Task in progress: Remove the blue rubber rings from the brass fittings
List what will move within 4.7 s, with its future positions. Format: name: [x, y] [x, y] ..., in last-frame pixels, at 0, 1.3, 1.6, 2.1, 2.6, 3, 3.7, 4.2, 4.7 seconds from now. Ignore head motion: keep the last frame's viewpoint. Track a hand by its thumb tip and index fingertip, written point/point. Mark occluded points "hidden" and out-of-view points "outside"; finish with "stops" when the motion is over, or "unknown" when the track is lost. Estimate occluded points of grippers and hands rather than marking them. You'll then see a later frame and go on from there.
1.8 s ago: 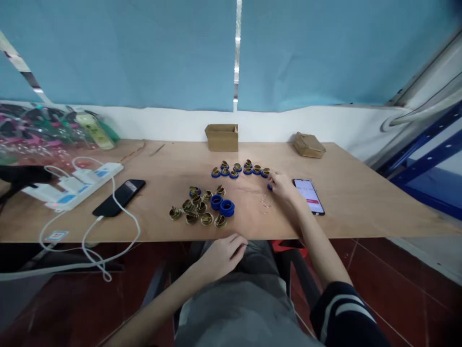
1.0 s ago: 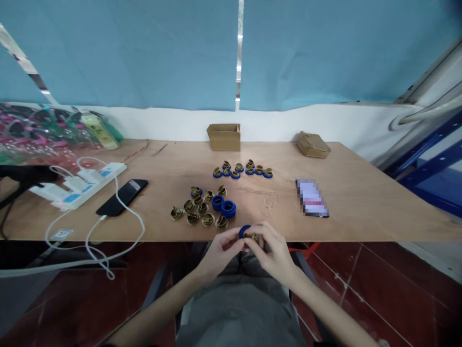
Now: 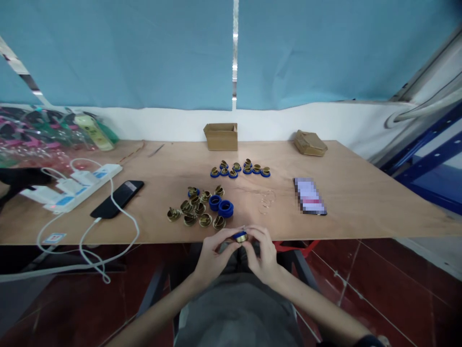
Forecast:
left hand: [239, 242]/[243, 231] [236, 240]/[245, 236] [233, 239]/[242, 234] [234, 238]/[236, 233] [231, 237]/[232, 235] [234, 239]/[234, 237] [233, 240]/[234, 240] [230, 240]/[232, 240] [229, 238]/[230, 240]

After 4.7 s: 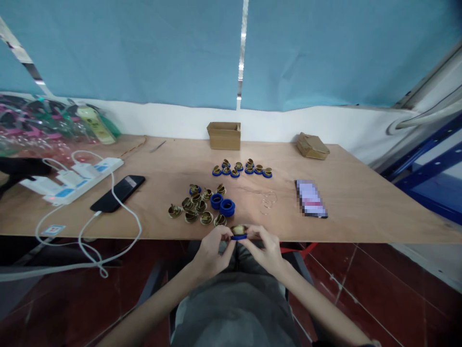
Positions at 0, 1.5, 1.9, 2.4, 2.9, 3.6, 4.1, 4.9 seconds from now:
blue rubber ring: [239, 237] [237, 233] [235, 237] [235, 238] [228, 234] [231, 251] stops
brass fitting: [239, 231] [238, 235] [239, 234] [240, 235] [243, 232] [237, 238] [236, 239] [241, 241]
left hand: [230, 237]/[231, 239] [232, 234]/[237, 229] [230, 234]/[237, 230] [230, 234]/[238, 230] [230, 229]/[229, 228] [242, 241]/[247, 234] stops
right hand: [241, 241]/[245, 234] [245, 236]/[248, 236] [238, 244]/[243, 242] [237, 246]/[242, 246] [241, 241]/[250, 244] [236, 251]/[243, 253] [239, 248]/[243, 254] [244, 250]/[254, 258]

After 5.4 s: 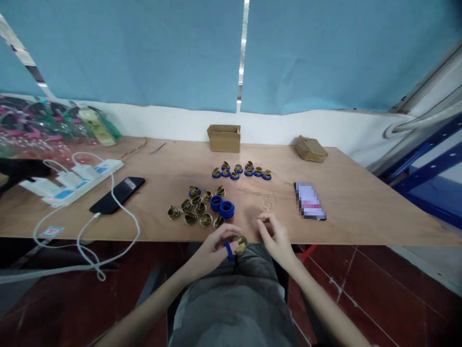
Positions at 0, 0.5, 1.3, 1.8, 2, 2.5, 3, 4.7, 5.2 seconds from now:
blue rubber ring: [229, 251] [232, 253] [195, 241] [196, 235] [190, 229] [191, 231] [197, 226] hidden hidden
brass fitting: [240, 245] [238, 238] [193, 230] [192, 224] [191, 217] stops
blue rubber ring: [216, 175] [216, 175] [216, 175] [216, 175] [216, 175] [216, 175] [216, 175] [216, 175] [224, 169]
left hand: [239, 243]/[242, 234] [240, 246]/[238, 229] [193, 235]/[198, 227] [196, 227]/[200, 219] [189, 221]/[193, 211] [189, 226]/[189, 227] [192, 222]/[198, 221] [223, 168]/[221, 162] [221, 175]/[225, 165]
right hand: [260, 222]/[257, 221] [263, 218]/[262, 206] [261, 218]/[262, 209] stops

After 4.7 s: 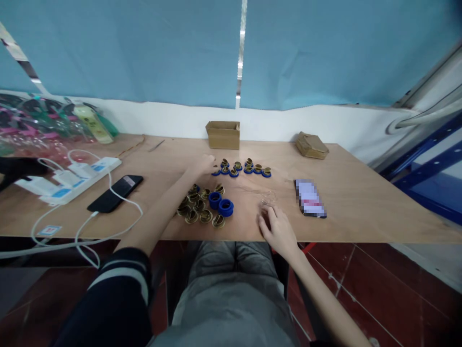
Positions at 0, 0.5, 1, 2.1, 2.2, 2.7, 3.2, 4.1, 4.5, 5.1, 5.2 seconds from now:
blue rubber ring: [215, 173] [223, 167] [226, 237] [234, 239] [234, 240] [234, 242] [238, 247] [240, 242] stops
brass fitting: [215, 169] [220, 168] [228, 242] [236, 244] [236, 244] [236, 246] [238, 249] [240, 239] stops
left hand: [222, 166]/[221, 160] [220, 173]/[225, 163] [233, 242]/[227, 245] [236, 248]/[237, 239] [236, 248]/[237, 240] [236, 250]/[237, 243] [237, 253]/[239, 248] [227, 243]/[237, 239] [226, 244]/[232, 241] [231, 248]/[232, 244] [232, 249]/[233, 246]
right hand: [261, 217]/[260, 211] [261, 216]/[260, 210] [235, 261]/[235, 241] [242, 248]/[244, 242] [242, 248]/[243, 239] [244, 248]/[244, 239] [246, 249]/[246, 243] [242, 245]/[244, 241] [241, 249]/[237, 242] [241, 245]/[243, 236] [241, 246]/[244, 238]

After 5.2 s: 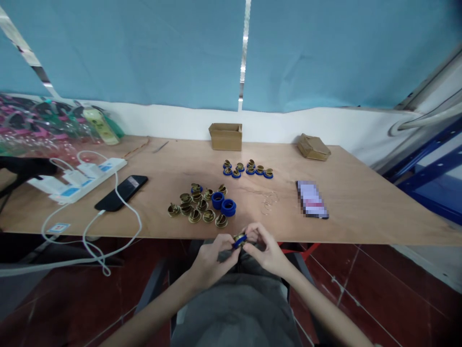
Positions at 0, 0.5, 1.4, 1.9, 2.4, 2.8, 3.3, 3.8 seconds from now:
blue rubber ring: [240, 241] [240, 245] [238, 242] [222, 255] [217, 251] [219, 254] [222, 258] [224, 261]
brass fitting: [240, 238] [239, 238] [238, 231] [238, 228] [234, 230] [235, 235] [236, 239] [237, 242]
left hand: [234, 248]/[236, 245] [235, 250]/[233, 248] [230, 243]/[235, 240] [235, 238]/[234, 231] [230, 231]/[233, 226] [236, 240]/[239, 229] [240, 247]/[241, 233] [240, 248]/[242, 235]
right hand: [244, 245]/[246, 237] [240, 248]/[246, 242] [249, 234]/[241, 226] [248, 237]/[240, 229] [247, 253]/[229, 247] [248, 250]/[236, 244] [241, 251]/[239, 249] [241, 253]/[241, 259]

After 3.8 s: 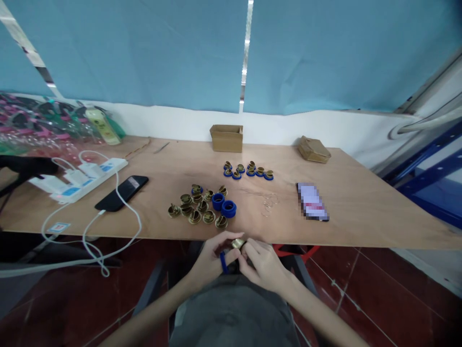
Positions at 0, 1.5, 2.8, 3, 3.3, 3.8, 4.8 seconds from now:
blue rubber ring: [224, 262] [223, 255] [214, 241] [212, 239] [209, 240] [199, 282] [227, 198]
brass fitting: [238, 244] [229, 235] [213, 230] [210, 224] [208, 221] stops
brass fitting: [221, 222] [221, 222] [216, 210] [215, 210] [215, 210] [215, 210] hidden
left hand: [241, 250]/[242, 237] [231, 239]/[236, 227] [210, 227]/[217, 221] [207, 225]/[213, 218] [210, 223]/[213, 220] [190, 271]/[202, 269] [226, 198]/[227, 197]
right hand: [241, 255]/[241, 261] [269, 218]/[268, 213] [268, 218]/[267, 215] [268, 218]/[267, 215] [268, 218]/[266, 215] stops

